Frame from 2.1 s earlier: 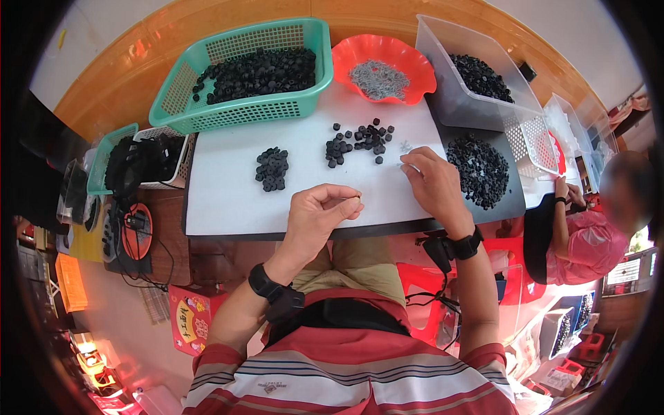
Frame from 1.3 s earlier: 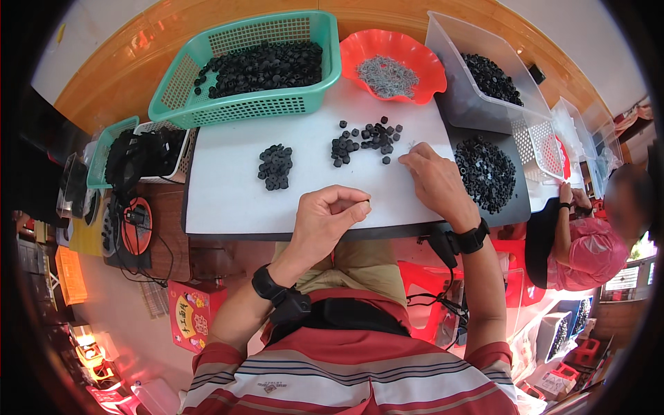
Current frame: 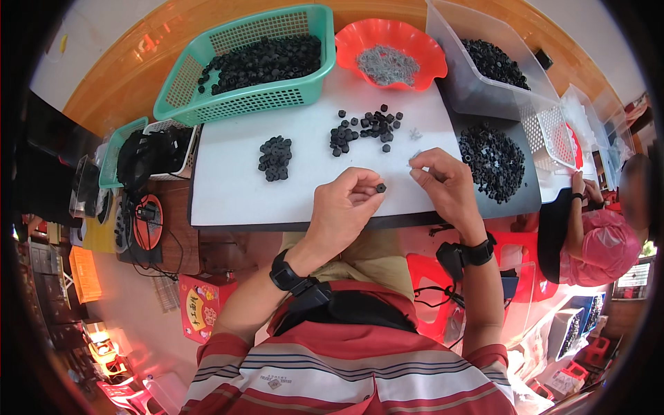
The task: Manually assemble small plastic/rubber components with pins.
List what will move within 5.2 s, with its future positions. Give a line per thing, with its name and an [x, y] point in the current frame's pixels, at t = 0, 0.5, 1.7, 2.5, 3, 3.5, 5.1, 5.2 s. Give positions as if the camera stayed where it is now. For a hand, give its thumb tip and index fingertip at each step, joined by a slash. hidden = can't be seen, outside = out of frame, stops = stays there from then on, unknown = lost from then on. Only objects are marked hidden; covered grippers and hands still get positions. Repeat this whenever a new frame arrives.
small black plastic wheel: [381, 188] [388, 192] [389, 200] [379, 193] [379, 195] [379, 194] [366, 181] [369, 183]
small black plastic wheel: hidden hidden hidden hidden hidden [367, 123] [367, 164] [367, 164]
thin metal pin: [411, 169] [394, 194] hidden [381, 192] [381, 193] [380, 192] [368, 178] [369, 178]
left hand: [380, 196]/[377, 180] [387, 199]/[381, 179] [390, 207]/[383, 190] [378, 201]/[373, 185] [378, 202]/[374, 188] [378, 202]/[375, 191] [364, 189]/[362, 176] [364, 188]/[362, 177]
right hand: [414, 174]/[412, 166] [397, 200]/[394, 194] [406, 209]/[395, 198] [384, 154]/[385, 144] [397, 144]/[383, 134] [377, 125]/[371, 121] [382, 189]/[375, 175] [380, 193]/[374, 178]

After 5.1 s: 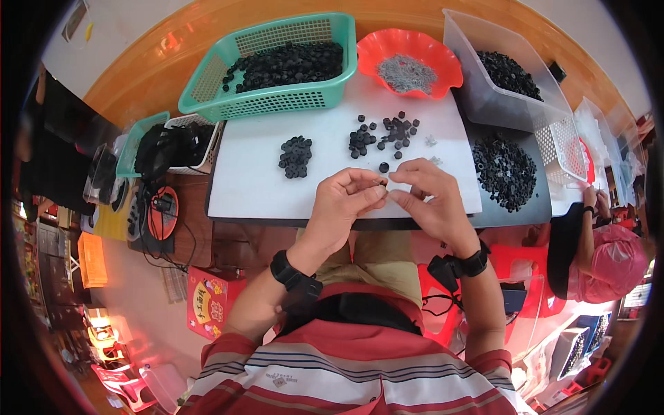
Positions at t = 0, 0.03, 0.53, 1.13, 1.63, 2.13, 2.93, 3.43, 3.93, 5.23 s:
small black plastic wheel: [383, 184] [385, 185] [392, 191] [394, 191] [400, 191] [419, 187] [423, 186] [422, 187] [418, 192] [410, 199]
small black plastic wheel: [384, 167] [384, 167] [384, 167] [384, 167] [384, 167] [384, 167] [394, 178] [400, 183] [401, 188] [407, 196]
thin metal pin: [385, 181] [385, 181] hidden hidden hidden hidden [418, 185] [417, 187] [411, 192] hidden
left hand: [380, 191]/[379, 179] [380, 190]/[379, 180] [379, 189]/[384, 181] [381, 186]/[388, 180] [386, 188]/[393, 181] [384, 180]/[377, 162] [395, 185]/[394, 172] [401, 191]/[399, 175] [398, 196]/[400, 180] [394, 193]/[400, 186]
right hand: [397, 193]/[392, 179] [395, 196]/[390, 181] [393, 201]/[392, 185] [393, 200]/[398, 184] [397, 200]/[403, 186] [415, 195]/[423, 180] [419, 195]/[425, 181] [419, 195]/[423, 182] [416, 200]/[419, 186] [409, 207]/[414, 189]

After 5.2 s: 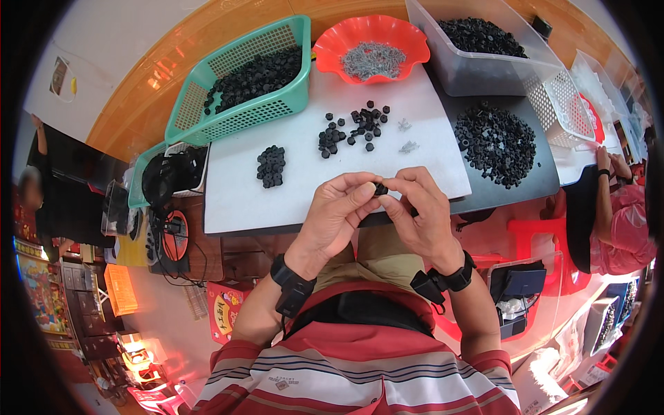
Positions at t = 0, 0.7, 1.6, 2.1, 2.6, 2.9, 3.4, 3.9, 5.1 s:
small black plastic wheel: [384, 190] [386, 191] [390, 195] [388, 201] [383, 205] [379, 206] hidden hidden hidden
small black plastic wheel: [378, 188] [382, 187] [388, 191] [384, 199] [379, 203] [373, 205] hidden hidden hidden
left hand: [366, 187]/[373, 178] [370, 187]/[377, 181] [380, 192]/[387, 188] [375, 198]/[379, 188] [372, 202]/[371, 196] [368, 200]/[365, 196] [289, 120]/[283, 117] [307, 119]/[300, 103] [345, 188]/[342, 179]
right hand: [383, 199]/[385, 179] [388, 198]/[388, 180] [387, 199]/[395, 188] [380, 204]/[382, 182] [373, 210]/[373, 194] [367, 212]/[366, 195] [376, 206]/[375, 190] [399, 180]/[398, 167] [375, 127]/[372, 124]

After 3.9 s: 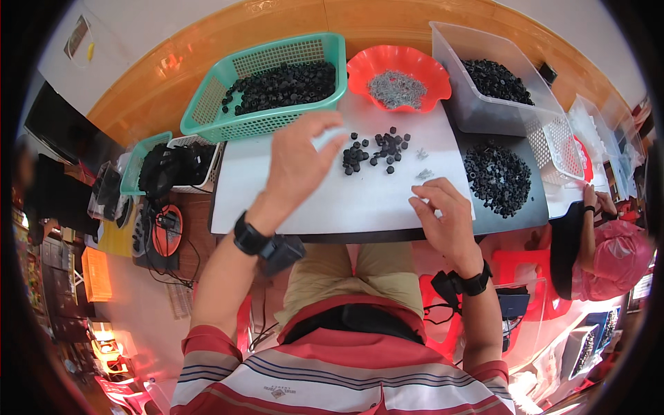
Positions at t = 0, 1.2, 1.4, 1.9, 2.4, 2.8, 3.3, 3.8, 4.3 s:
small black plastic wheel: hidden hidden [386, 145] [368, 187] [344, 204] [341, 211] [355, 206] [356, 202] [357, 199]
small black plastic wheel: hidden [358, 187] [349, 182] [327, 167] [327, 167] [346, 178] [367, 189] stops
left hand: [338, 136]/[332, 120] [362, 205]/[360, 197] [361, 204]/[359, 193] [359, 194]/[357, 184] [340, 206]/[341, 200] [337, 214]/[338, 207] [349, 209]/[352, 200] [359, 200]/[358, 193] [367, 197]/[365, 186]
right hand: [413, 202]/[414, 191] [391, 152]/[388, 148] [389, 150]/[388, 140] [375, 195]/[376, 177] [347, 173]/[342, 162] [345, 180]/[345, 175] [385, 192]/[382, 192] [433, 160]/[431, 155] [431, 160]/[429, 161]

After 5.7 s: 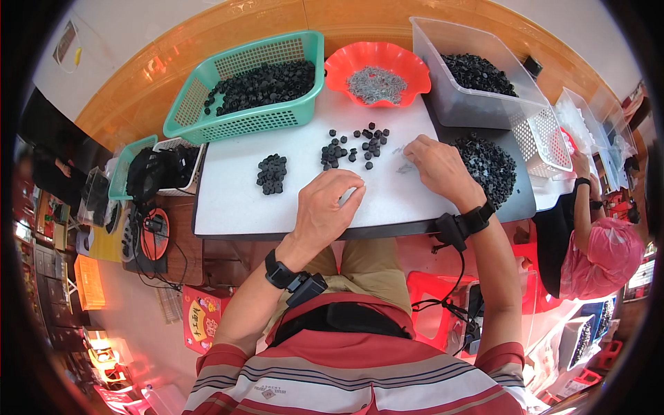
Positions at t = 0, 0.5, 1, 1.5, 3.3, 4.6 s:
small black plastic wheel: hidden hidden [377, 180] [379, 181] [393, 189] hidden
thin metal pin: hidden [407, 152] [401, 169] [398, 175] [400, 191] [399, 205]
left hand: [360, 190]/[359, 184] [363, 190]/[365, 182] [382, 185]/[384, 175] [393, 184]/[393, 176] [395, 196]/[390, 177] [391, 209]/[398, 194]
right hand: [419, 158]/[412, 154] [417, 156]/[414, 145] [408, 167]/[410, 155] [404, 176]/[406, 166] [408, 188]/[416, 181] [408, 202]/[414, 194]

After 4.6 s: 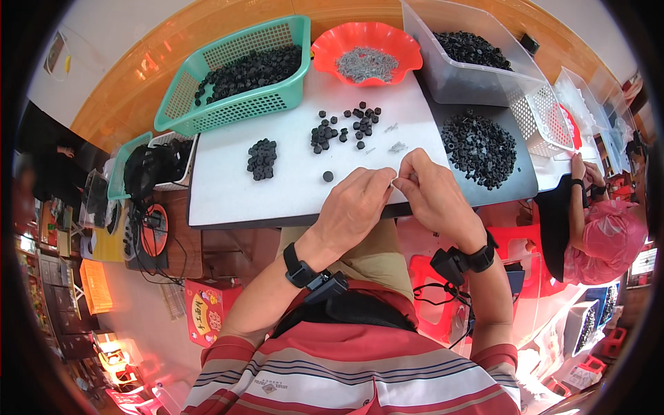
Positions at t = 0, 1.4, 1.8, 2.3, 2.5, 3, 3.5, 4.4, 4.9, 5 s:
small black plastic wheel: hidden [389, 191] [366, 189] [331, 185] [319, 185] [312, 184] [331, 182] [343, 185] stops
left hand: [386, 189]/[391, 174] [392, 196]/[389, 179] [370, 198]/[374, 178] [336, 192]/[333, 178] [325, 191]/[322, 178] [317, 188]/[313, 176] [320, 183]/[325, 171] [328, 183]/[341, 173] stops
right hand: [403, 182]/[409, 173] [399, 187]/[407, 181] [406, 173]/[405, 163] [377, 161]/[379, 154] [374, 155]/[378, 152] [393, 151]/[398, 154] [353, 192]/[350, 175] [343, 197]/[346, 180] stops

